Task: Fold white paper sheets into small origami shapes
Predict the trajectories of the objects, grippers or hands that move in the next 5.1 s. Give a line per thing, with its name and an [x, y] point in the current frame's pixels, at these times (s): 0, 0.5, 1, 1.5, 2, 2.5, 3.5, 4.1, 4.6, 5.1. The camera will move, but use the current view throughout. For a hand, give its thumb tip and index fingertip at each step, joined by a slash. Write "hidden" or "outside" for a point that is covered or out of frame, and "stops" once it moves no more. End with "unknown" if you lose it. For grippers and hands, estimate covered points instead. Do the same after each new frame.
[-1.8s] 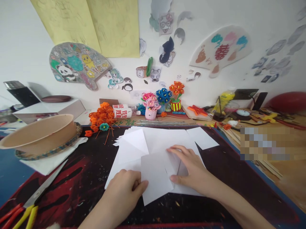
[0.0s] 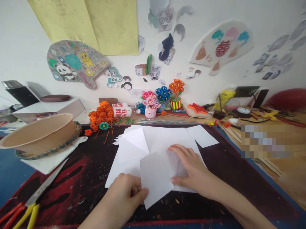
small white paper rectangle: [156, 179] [154, 179] [152, 179] [145, 179] [157, 143] [152, 146] [162, 143] [200, 133] [196, 135] [208, 137]
creased white paper square: [174, 165] [174, 165] [174, 165] [174, 165] [174, 165] [174, 165] [174, 165] [174, 165] [181, 165] [169, 144]
left hand: [148, 188]/[137, 204] [148, 189]/[134, 203] [147, 191]/[136, 205] [141, 191]/[127, 207] [148, 150]/[140, 163] [144, 141]/[134, 151] [155, 145]/[153, 161] [178, 185]/[181, 173] [164, 172]/[168, 178] [151, 145]/[153, 150]
right hand: [170, 178]/[167, 151] [173, 184]/[168, 151] [169, 182]/[168, 153] [171, 178]/[168, 155] [162, 139]/[168, 147] [165, 143]/[166, 148] [168, 148]/[162, 148] [214, 135]/[208, 130] [197, 131]/[193, 126] [179, 138]/[166, 155]

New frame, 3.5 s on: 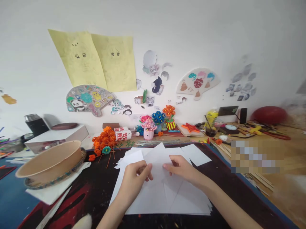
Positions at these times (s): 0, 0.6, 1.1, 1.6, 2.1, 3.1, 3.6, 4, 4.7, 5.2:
small white paper rectangle: [158, 162] [197, 152] [192, 154] [196, 155] stops
creased white paper square: [172, 190] [172, 190] [173, 179] [161, 161] [167, 167] [162, 170] [150, 158] [150, 161] [151, 166] [152, 162]
left hand: [154, 164]/[153, 180] [179, 206]/[180, 194] [165, 192]/[168, 199] [151, 166]/[153, 170] [163, 177]/[163, 166] [159, 171]/[160, 174] [149, 163]/[149, 164] [141, 163]/[143, 158] [148, 169]/[152, 160] [139, 168]/[149, 152]
right hand: [164, 167]/[161, 168] [208, 153]/[203, 148] [192, 150]/[188, 146] [170, 157]/[164, 173] [165, 167]/[167, 173] [166, 161]/[167, 166] [152, 158]/[154, 163] [151, 160]/[155, 167] [152, 162]/[150, 162] [152, 160]/[154, 169]

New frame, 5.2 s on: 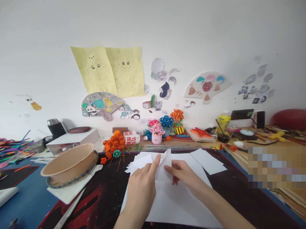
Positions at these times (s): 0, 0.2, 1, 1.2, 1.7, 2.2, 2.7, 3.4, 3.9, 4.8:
creased white paper square: [164, 167] [165, 166] [158, 165] [158, 166] [157, 169] [156, 169] [165, 164] [176, 173] [170, 165] [161, 164]
left hand: [150, 172]/[159, 156] [147, 175]/[161, 156] [156, 163]/[156, 158] [157, 165]/[157, 161] [156, 162]/[157, 162] [155, 163]/[155, 163] [150, 162]/[153, 150] [153, 179]/[172, 175] [167, 168]/[167, 178] [157, 161]/[157, 167]
right hand: [163, 164]/[164, 173] [164, 165]/[165, 173] [164, 165]/[165, 175] [164, 166]/[165, 175] [164, 166]/[164, 174] [164, 173]/[163, 177] [171, 166]/[171, 176] [174, 155]/[171, 152] [178, 150]/[169, 146] [170, 161]/[164, 161]

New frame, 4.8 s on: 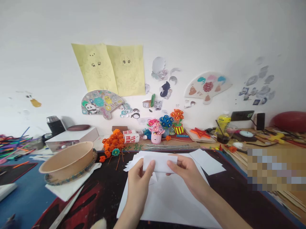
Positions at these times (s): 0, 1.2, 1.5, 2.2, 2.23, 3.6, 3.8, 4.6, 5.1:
creased white paper square: [160, 163] [160, 165] [160, 165] [160, 165] [160, 165] [163, 166] [163, 168] [168, 176] [168, 174]
left hand: [155, 161]/[155, 167] [153, 160]/[153, 166] [149, 159]/[148, 172] [151, 159]/[152, 168] [151, 159]/[152, 167] [153, 162]/[152, 171] [153, 164]/[152, 173] [156, 174]/[158, 176] [156, 173]/[159, 171]
right hand: [168, 160]/[163, 161] [170, 158]/[171, 173] [170, 159]/[170, 172] [171, 157]/[174, 176] [170, 157]/[174, 176] [170, 158]/[179, 172] [168, 161]/[178, 174] [176, 172]/[178, 175] [178, 173]/[171, 158]

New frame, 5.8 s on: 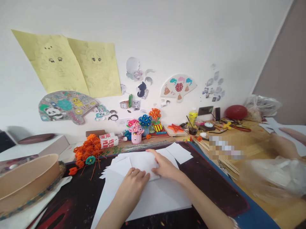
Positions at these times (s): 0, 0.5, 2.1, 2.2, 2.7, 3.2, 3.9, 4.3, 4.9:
creased white paper square: [147, 169] [144, 169] [144, 172] [145, 172] [144, 172] [144, 174] [144, 173] [147, 175] [142, 173]
left hand: [141, 182]/[151, 178] [139, 189]/[152, 177] [133, 193]/[139, 189] [132, 189]/[140, 176] [133, 197]/[141, 180] [137, 195]/[142, 182] [138, 195]/[142, 181] [134, 200]/[141, 184] [135, 186]/[140, 181]
right hand: [155, 171]/[147, 152] [153, 172]/[147, 154] [151, 173]/[147, 158] [151, 172]/[147, 158] [150, 172]/[148, 157] [144, 184]/[152, 184] [150, 183]/[156, 180] [158, 181]/[163, 178] [150, 178]/[157, 177]

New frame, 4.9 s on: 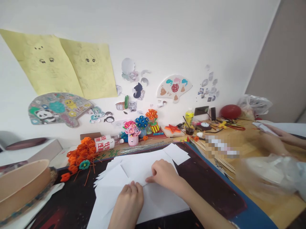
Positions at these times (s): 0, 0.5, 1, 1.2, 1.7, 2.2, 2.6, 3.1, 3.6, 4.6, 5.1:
creased white paper square: [139, 177] [144, 175] [142, 169] [144, 169] [146, 174] [143, 194] [144, 194] [151, 181] [149, 177] [148, 178] [150, 176]
left hand: [131, 190]/[137, 185] [130, 189]/[137, 186] [130, 188]/[138, 182] [130, 187]/[139, 176] [135, 178]/[137, 176] [142, 180]/[142, 187] [141, 180]/[141, 188] [144, 180]/[142, 192] [142, 179]/[143, 191] [142, 183]/[142, 193] [137, 186]/[138, 193]
right hand: [147, 182]/[154, 180] [159, 178]/[164, 177] [153, 163]/[154, 168] [151, 161]/[149, 157] [151, 156]/[162, 164] [142, 177]/[158, 174] [141, 174]/[148, 178] [149, 161]/[156, 167] [150, 160]/[155, 167] [147, 157]/[145, 165] [151, 157]/[148, 163]

